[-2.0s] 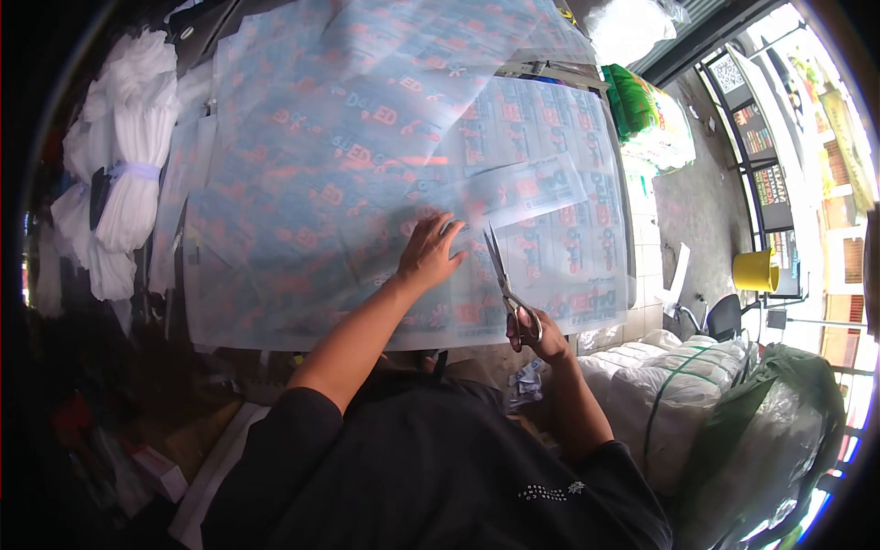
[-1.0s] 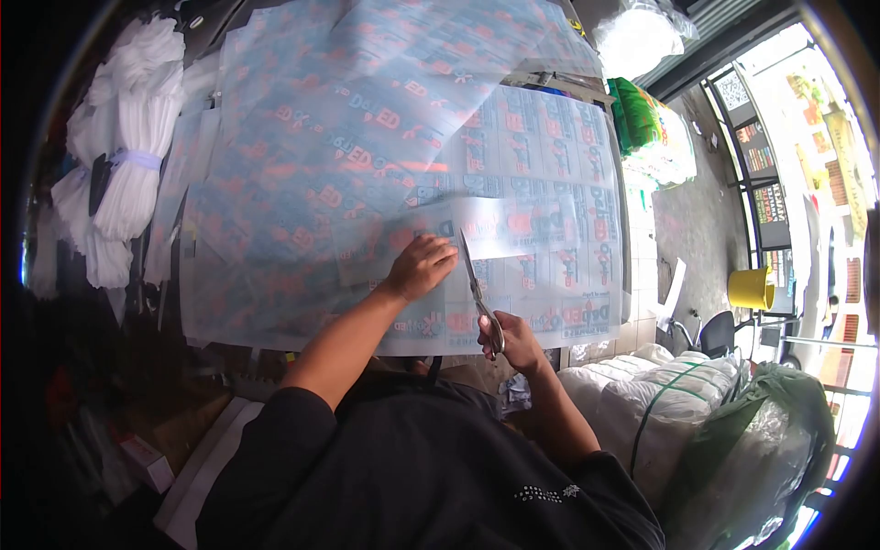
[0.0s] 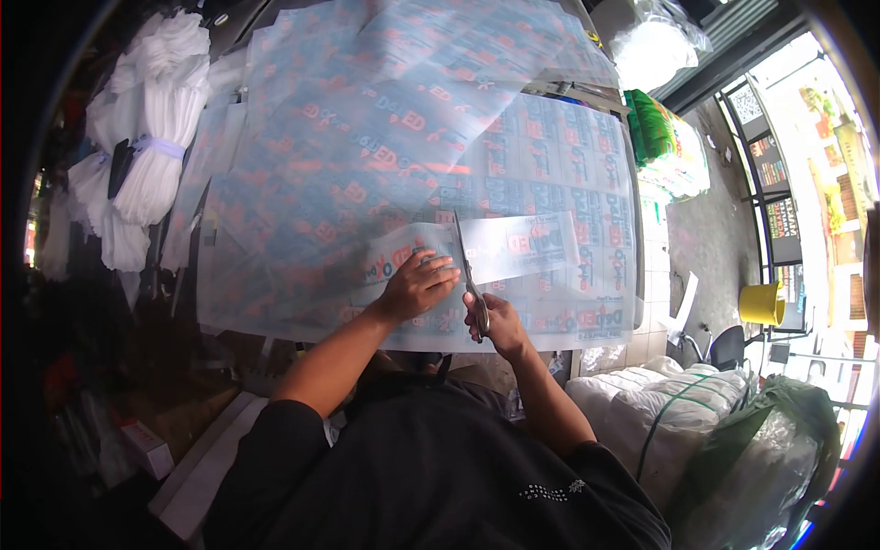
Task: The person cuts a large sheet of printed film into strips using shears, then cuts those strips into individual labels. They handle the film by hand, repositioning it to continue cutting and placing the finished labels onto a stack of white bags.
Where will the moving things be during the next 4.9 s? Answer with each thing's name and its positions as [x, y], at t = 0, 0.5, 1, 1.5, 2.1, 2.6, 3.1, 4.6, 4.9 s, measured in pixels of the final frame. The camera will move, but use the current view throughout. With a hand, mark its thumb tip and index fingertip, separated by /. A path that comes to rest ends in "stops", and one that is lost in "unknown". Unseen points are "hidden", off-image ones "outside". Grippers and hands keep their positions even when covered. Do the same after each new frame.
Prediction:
metal shears: [470, 282] [492, 266] [567, 220] [605, 279] [583, 321] [576, 318] [558, 272] [549, 285] [549, 285]
printed film label strips: [470, 249] [431, 277] [520, 250] [526, 247] [540, 246] [503, 235] [270, 260] [229, 292] [230, 293]
left hand: [451, 282]/[452, 279] [465, 308]/[466, 309] [483, 269]/[475, 223] [482, 273]/[486, 233] [548, 279]/[557, 245] [533, 243]/[540, 230] [229, 263]/[224, 243] [211, 327]/[213, 330] [210, 330]/[212, 335]
right hand: [468, 292]/[469, 311] [480, 287]/[484, 295] [556, 254]/[568, 254] [597, 295]/[592, 306] [587, 338]/[573, 351] [574, 335]/[562, 342] [544, 303]/[553, 298] [271, 302]/[278, 282] [257, 301]/[265, 273]

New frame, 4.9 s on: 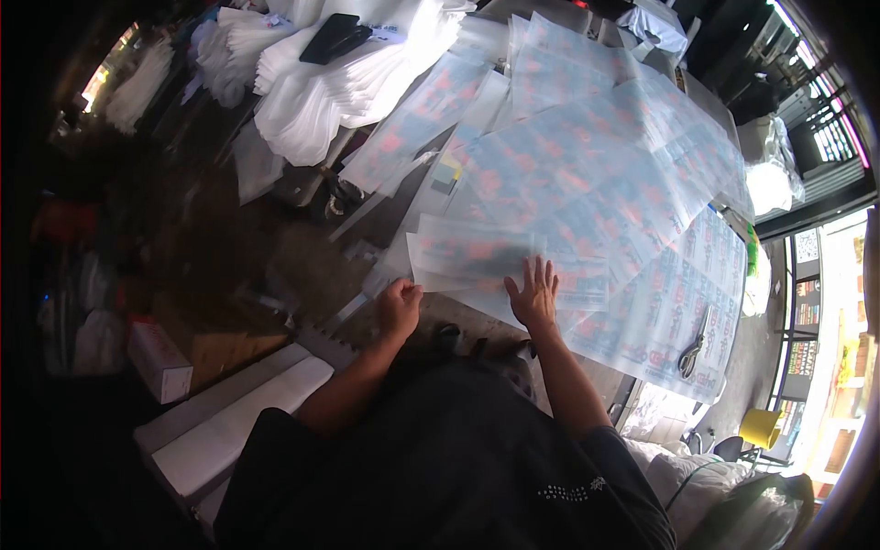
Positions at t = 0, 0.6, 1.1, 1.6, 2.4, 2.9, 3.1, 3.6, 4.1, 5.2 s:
printed film label strips: [478, 257] [448, 269] [549, 289] [572, 273] [556, 277] [532, 256] [466, 218] [193, 163] [251, 169] [251, 169]
left hand: [416, 283]/[412, 289] [403, 286]/[406, 285] [492, 319]/[499, 304] [519, 268]/[522, 256] [521, 300]/[514, 281] [465, 269]/[467, 249] [407, 250]/[411, 228] [199, 195]/[198, 192] [268, 166]/[268, 171] [524, 239]/[503, 227]
right hand: [508, 279]/[529, 256] [489, 303]/[499, 277] [576, 306]/[564, 287] [617, 303]/[614, 298] [595, 296]/[602, 288] [598, 260]/[592, 247] [533, 232]/[526, 220] [337, 161]/[345, 140] [450, 218]/[462, 210] [681, 326]/[683, 326]

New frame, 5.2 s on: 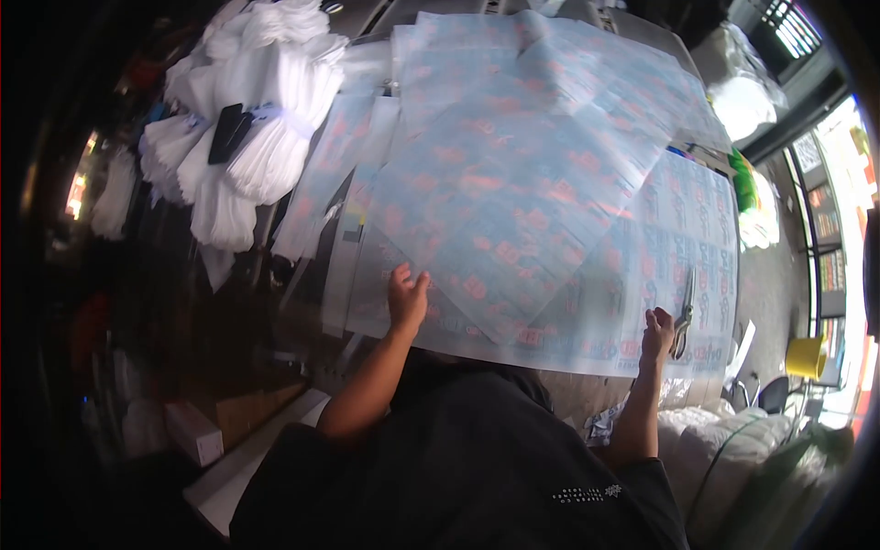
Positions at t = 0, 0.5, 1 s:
left hand: [424, 270]/[406, 262] [478, 314]/[469, 304] [503, 334]/[489, 310]
right hand: [649, 308]/[655, 306] [637, 217]/[643, 219] [620, 168]/[617, 166]

